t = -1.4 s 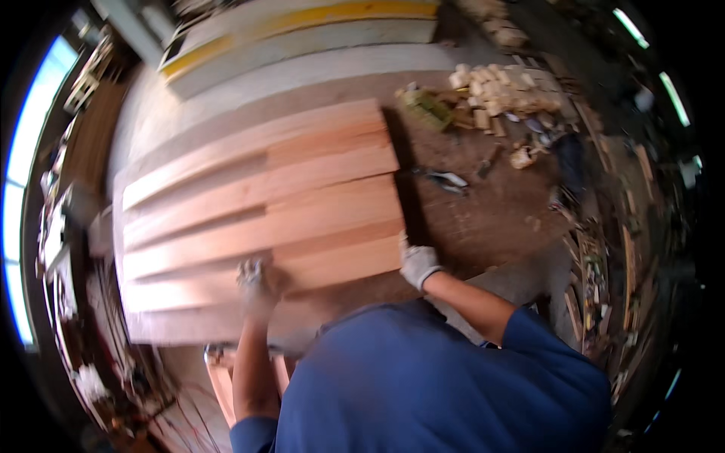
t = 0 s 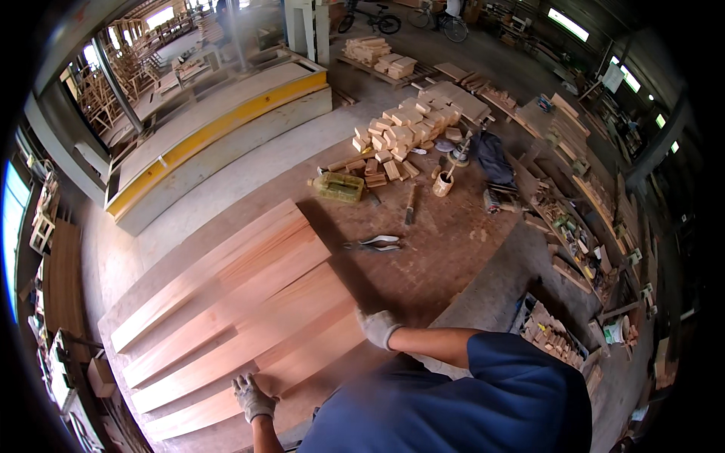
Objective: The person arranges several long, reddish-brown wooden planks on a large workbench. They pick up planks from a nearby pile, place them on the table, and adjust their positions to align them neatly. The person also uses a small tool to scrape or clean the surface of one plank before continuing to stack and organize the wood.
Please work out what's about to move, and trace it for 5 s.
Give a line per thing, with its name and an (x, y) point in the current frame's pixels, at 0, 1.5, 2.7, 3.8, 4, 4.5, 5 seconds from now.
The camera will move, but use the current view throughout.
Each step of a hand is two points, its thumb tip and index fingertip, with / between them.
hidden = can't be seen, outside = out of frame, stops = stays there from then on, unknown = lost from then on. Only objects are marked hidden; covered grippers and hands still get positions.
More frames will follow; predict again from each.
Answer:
long wooden plank with short side block: (272, 377) (270, 381) (272, 382) (273, 378) (268, 386) (267, 384) (281, 392)
left hand: (279, 401)/(247, 376) (280, 401)/(247, 376) (280, 395)/(251, 372) (280, 398)/(249, 374) (279, 401)/(248, 376) (275, 402)/(248, 377) (294, 402)/(269, 382)
right hand: (367, 324)/(358, 307) (368, 323)/(360, 307) (381, 331)/(366, 298) (374, 323)/(364, 304) (371, 324)/(361, 306) (401, 274)/(403, 261) (413, 220)/(408, 209)

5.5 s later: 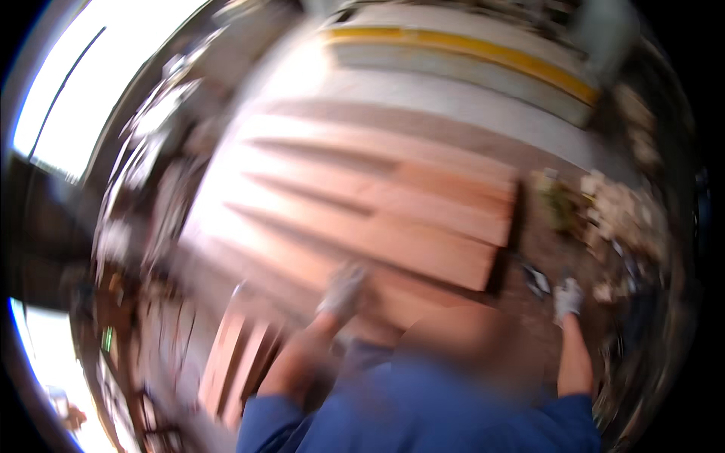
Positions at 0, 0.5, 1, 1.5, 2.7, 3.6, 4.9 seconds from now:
long wooden plank with short side block: (346, 289) (327, 268) (305, 266) (316, 271) (317, 269) (306, 264) (312, 269)
wood-handled chisel: (504, 268) (380, 251) (261, 233) (237, 237) (236, 238) (237, 238) (240, 227)
left hand: (356, 299)/(363, 273) (358, 285)/(366, 264) (307, 260)/(306, 239) (335, 298)/(334, 257) (332, 286)/(335, 264) (322, 281)/(326, 260) (331, 295)/(337, 267)
right hand: (561, 287)/(563, 286) (378, 266)/(381, 255) (268, 245)/(275, 238) (249, 245)/(247, 235) (248, 244)/(244, 235) (251, 242)/(246, 234) (255, 235)/(247, 225)

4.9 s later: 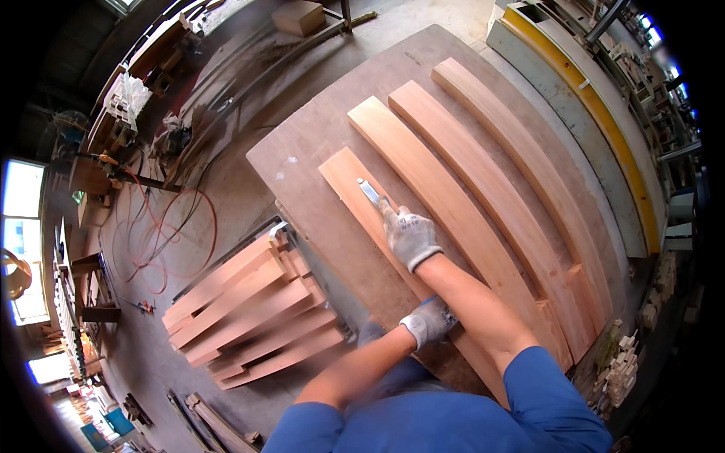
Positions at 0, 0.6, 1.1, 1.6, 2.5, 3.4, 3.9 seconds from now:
long wooden plank with short side block: (431, 294) (429, 292) (428, 287) (431, 287) (429, 289) (434, 292) (443, 276)
wood-handled chisel: (379, 203) (377, 201) (371, 194) (374, 199) (356, 174) (357, 198) (358, 216)
left hand: (445, 340)/(464, 312) (453, 326)/(464, 312) (451, 326)/(466, 307) (453, 329)/(468, 308) (447, 336)/(470, 307) (452, 338)/(469, 305) (463, 313)/(475, 294)
right hand: (393, 224)/(385, 200) (390, 223)/(381, 197) (382, 213)/(375, 191) (384, 218)/(379, 196) (369, 191)/(363, 172) (371, 217)/(364, 197) (379, 245)/(366, 219)

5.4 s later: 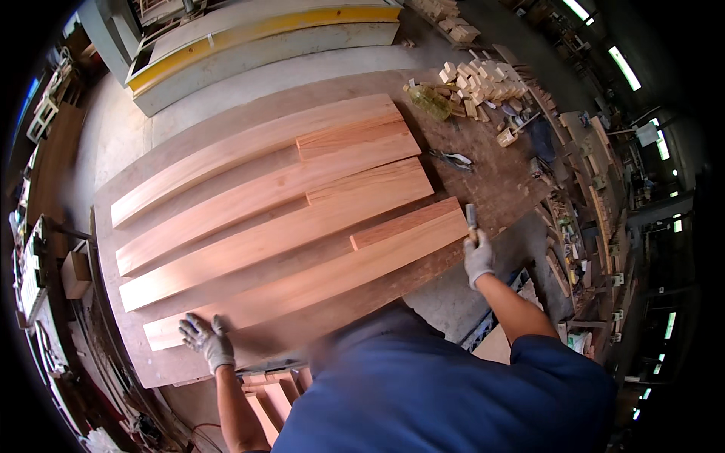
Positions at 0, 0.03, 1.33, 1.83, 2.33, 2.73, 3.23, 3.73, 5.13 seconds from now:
wood-handled chisel: (472, 226) (478, 223) (489, 198) stops
left hand: (215, 319)/(187, 315) (220, 318)/(192, 313) (312, 278)/(281, 268) (311, 276)/(282, 269) (316, 273)/(284, 268) (313, 274)/(284, 268) (312, 276)/(282, 270) (311, 276)/(282, 270) (348, 296)/(321, 254)
right hand: (466, 240)/(474, 228) (471, 236)/(478, 227) (436, 231)/(446, 200) stops

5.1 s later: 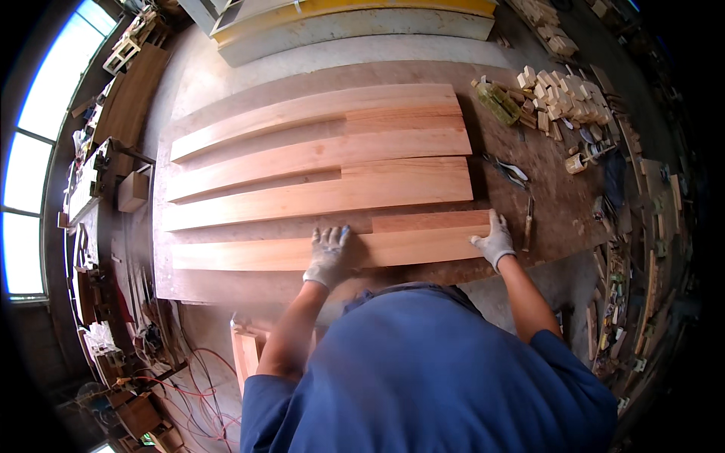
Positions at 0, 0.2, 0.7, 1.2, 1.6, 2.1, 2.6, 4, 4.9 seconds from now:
long wooden plank with short side block: (338, 251) (346, 252) (402, 81) (199, 107) (302, 213) (300, 204) (308, 205) (337, 198) (346, 242)
long wooden plank with short side block: (325, 196) (325, 196) (325, 196) (325, 196) (325, 196) (325, 196) (325, 196) (392, 146) (401, 196)
left hand: (359, 275)/(345, 228) (363, 273)/(353, 233) (424, 164)/(374, 81) (65, 140)/(108, 62) (256, 207)/(272, 198) (263, 206)/(278, 216) (328, 220)/(307, 211) (325, 220)/(315, 179) (365, 242)/(342, 221)
right hand: (474, 239)/(493, 213) (484, 232)/(493, 229) (564, 116)/(534, 101) (430, 246)/(423, 167) (453, 242)/(452, 194) (413, 215)/(407, 170) (436, 215)/(439, 165) (450, 209)/(480, 170) (476, 244)/(499, 198)

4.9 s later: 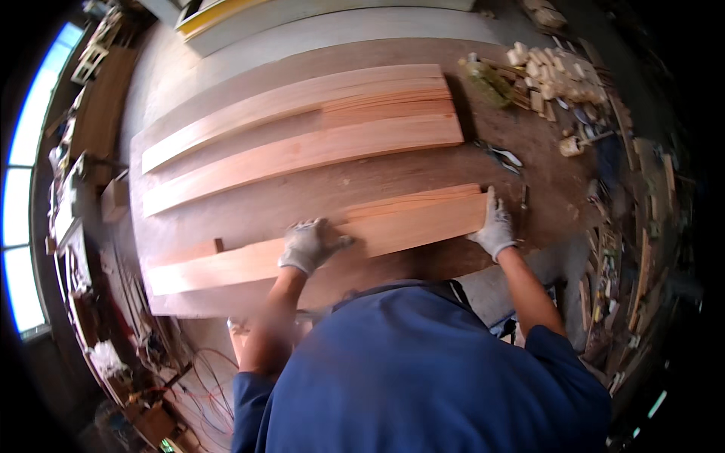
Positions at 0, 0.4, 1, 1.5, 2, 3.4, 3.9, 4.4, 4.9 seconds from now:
long wooden plank with short side block: (334, 243) (317, 247) stops
left hand: (354, 244)/(328, 221) (324, 263)/(314, 220) (317, 260)/(312, 223) (315, 262)/(311, 224) (319, 262)/(316, 222) (314, 257)/(313, 222) stops
right hand: (470, 236)/(493, 188) (473, 235)/(474, 188) stops

